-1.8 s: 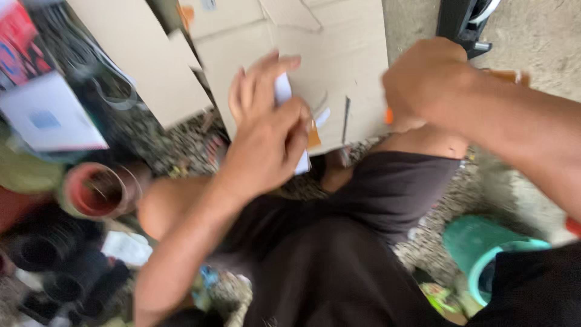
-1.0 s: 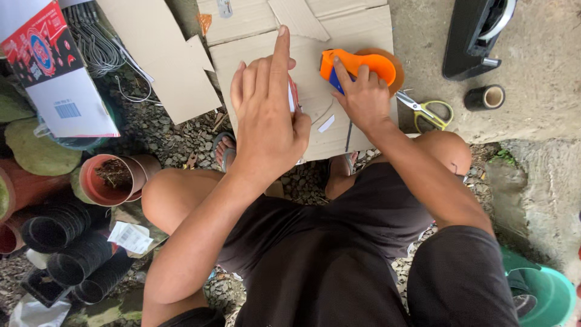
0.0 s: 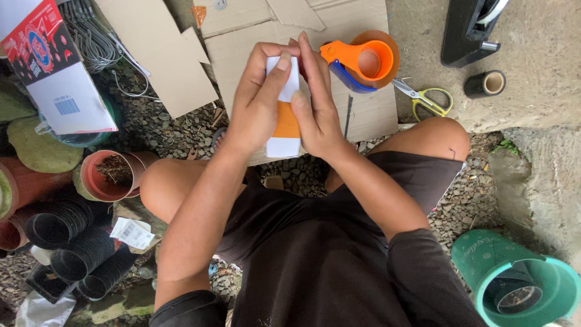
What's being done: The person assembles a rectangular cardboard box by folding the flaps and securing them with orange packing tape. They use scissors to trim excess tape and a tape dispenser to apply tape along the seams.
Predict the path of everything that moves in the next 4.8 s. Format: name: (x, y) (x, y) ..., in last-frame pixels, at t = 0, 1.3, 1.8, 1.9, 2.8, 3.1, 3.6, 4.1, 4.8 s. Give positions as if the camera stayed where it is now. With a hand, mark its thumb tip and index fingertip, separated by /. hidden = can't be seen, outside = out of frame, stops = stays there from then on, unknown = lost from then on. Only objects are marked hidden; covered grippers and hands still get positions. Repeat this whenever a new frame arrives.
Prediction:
long white cardboard box with orange tape: (283, 109) (283, 96) (283, 96) (283, 96) (283, 96) (283, 96) (283, 96) (283, 96) (287, 109)
orange and blue tape dispenser: (360, 64) (358, 57) (386, 83) (402, 120) (391, 146) (379, 88) (374, 80) (369, 79) (367, 87)
left hand: (285, 60)/(297, 57) (219, 130)/(230, 63) (233, 167)/(241, 142) (249, 181)/(254, 156) (281, 139)/(276, 141) (262, 78)/(261, 80) (271, 79)/(270, 76) (275, 79)/(277, 85) (296, 58)/(314, 31)
right hand: (293, 93)/(306, 44) (319, 61)/(357, 40) (383, 98)/(401, 73) (396, 158)/(420, 108) (398, 180)/(423, 115) (394, 132)/(414, 49) (385, 121)/(407, 48) (380, 117)/(399, 49) (373, 122)/(383, 51)

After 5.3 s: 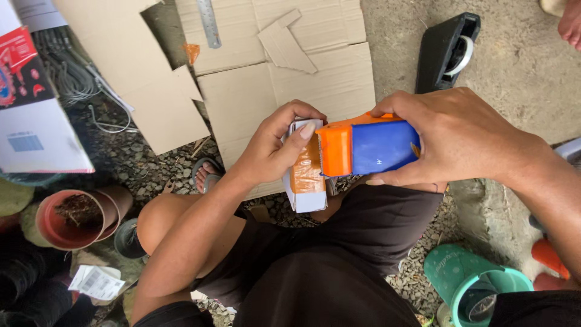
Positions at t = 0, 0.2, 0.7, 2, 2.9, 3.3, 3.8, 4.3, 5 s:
long white cardboard box with orange tape: (307, 167) (308, 170) (309, 167) (300, 172) (292, 175) (299, 168) (300, 173) (297, 175) (293, 177)
orange and blue tape dispenser: (369, 146) (371, 152) (372, 153) (385, 156) (390, 132) (355, 76) (352, 89) stops
left hand: (311, 127)/(320, 122) (312, 131)/(320, 127) (294, 144)/(322, 125) (302, 143)/(311, 130) (290, 143)/(301, 130) (285, 137)/(309, 124) (276, 134)/(308, 128) (270, 131)/(302, 118) (269, 129)/(298, 123)
right hand: (379, 182)/(382, 112) (381, 188)/(378, 118) (379, 190)/(374, 121) (390, 189)/(387, 124) (389, 158)/(388, 127) (328, 90)/(333, 52) (328, 180)/(345, 122) (305, 180)/(322, 128) (292, 176)/(313, 120)

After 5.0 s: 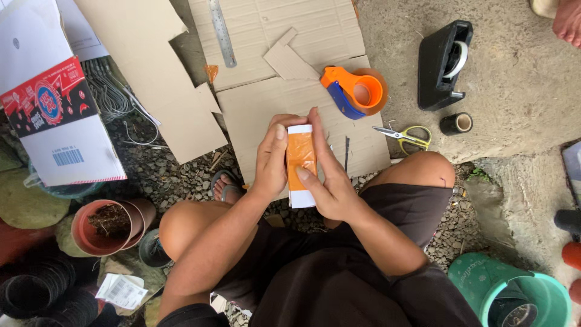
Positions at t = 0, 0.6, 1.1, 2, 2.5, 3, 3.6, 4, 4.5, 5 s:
long white cardboard box with orange tape: (301, 166) (305, 175) (304, 199) (306, 192) (307, 196) (307, 182) (307, 152) stops
orange and blue tape dispenser: (355, 91) (355, 91) (355, 91) (355, 91) (355, 91) (355, 91) (379, 85) (387, 124) (393, 115) (376, 99)
left hand: (279, 128)/(305, 123) (289, 140)/(314, 130) (311, 223)/(315, 196) (317, 207)/(324, 187) (306, 194)/(315, 172) (299, 172)/(307, 141) (300, 136)/(301, 103) (289, 125)/(280, 94) (318, 119)/(295, 68) (281, 103)/(254, 76)
right hand: (301, 169)/(318, 116) (306, 181)/(318, 129) (321, 228)/(315, 204) (317, 201)/(318, 191) (326, 172)/(326, 166) (345, 119)/(363, 97) (385, 93)/(385, 84) (397, 140)/(404, 120) (403, 144)/(418, 101) (387, 119)/(404, 83)

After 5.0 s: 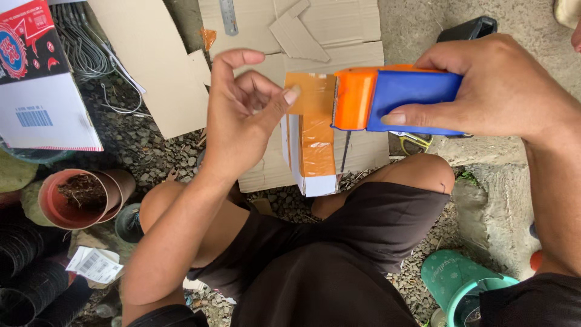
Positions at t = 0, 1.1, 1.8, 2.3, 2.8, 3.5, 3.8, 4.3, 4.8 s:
long white cardboard box with orange tape: (314, 147) (314, 147) (309, 156) (307, 155) (308, 153) (322, 154) (301, 153) (301, 159) (315, 173)
orange and blue tape dispenser: (396, 100) (388, 103) (386, 113) (396, 109) (392, 123) (413, 129) (400, 135) (371, 69) (373, 79)
left hand: (290, 91)/(263, 56) (295, 109)/(256, 67) (314, 118)/(322, 108) (310, 120)/(314, 109) (309, 116)/(315, 105) (323, 117)/(326, 109) (292, 117)/(294, 103) (308, 142)/(311, 125) (302, 159)/(315, 138)
right hand: (402, 123)/(425, 85) (389, 127)/(409, 89) (390, 136)/(405, 98) (391, 141)/(419, 89) (367, 164)/(385, 84) (369, 166)/(380, 113) (371, 142)/(376, 107) (342, 74)/(376, 37) (328, 155)/(320, 123)

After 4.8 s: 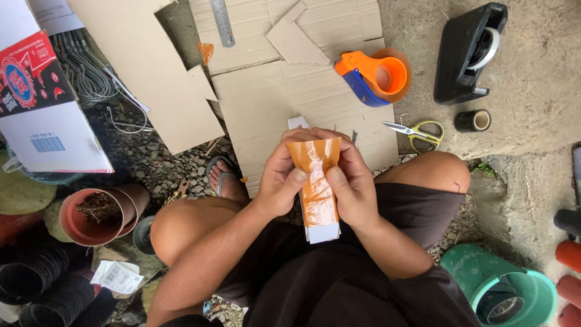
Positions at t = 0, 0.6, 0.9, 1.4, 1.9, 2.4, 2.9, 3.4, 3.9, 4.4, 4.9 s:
long white cardboard box with orange tape: (318, 191) (323, 200) (331, 224) (312, 216) (320, 221) (321, 223) (319, 223) (316, 223) (319, 221) (322, 219) (322, 213)
left hand: (304, 175)/(317, 150) (302, 170)/(325, 154) (309, 215)/(335, 202) (327, 303)/(328, 278) outside/(336, 285) (339, 310)/(331, 302) (337, 294)/(325, 296) (328, 287)/(319, 295) (332, 314)/(334, 300) (325, 274)/(324, 260) (313, 231)/(313, 220)
right hand: (332, 169)/(322, 134) (340, 162)/(323, 141) (385, 220)/(335, 171) (344, 291)/(334, 263) (365, 318)/(346, 278) (352, 301)/(357, 295) (346, 292)/(361, 279) (348, 298)/(336, 293) (343, 303)/(340, 296) (353, 275)/(339, 255) (346, 228)/(350, 202)

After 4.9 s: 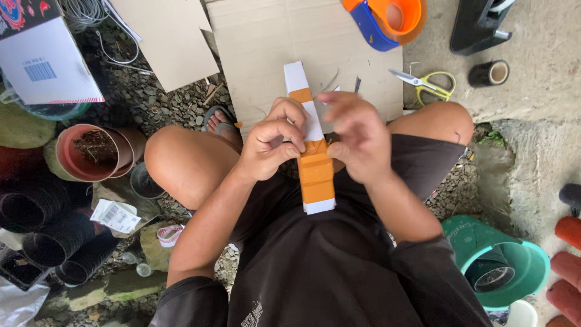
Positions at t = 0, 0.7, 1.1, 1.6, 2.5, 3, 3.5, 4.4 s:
long white cardboard box with orange tape: (310, 141) (315, 145) (320, 134) (315, 102) (311, 91) (306, 88) (320, 52) (324, 44)
left hand: (298, 157)/(301, 150) (322, 152)/(318, 133) (336, 121)/(347, 101) (294, 46)/(315, 65) (271, 69)/(263, 30) (299, 119)/(272, 53) (307, 79)/(284, 14) (287, 120)/(268, 31)
right hand: (333, 155)/(341, 130) (309, 182)/(346, 144) (316, 165)/(343, 123) (297, 125)/(320, 67) (328, 72)/(324, 32) (313, 87)/(328, 36) (339, 48)/(336, 9) (388, 25)/outside

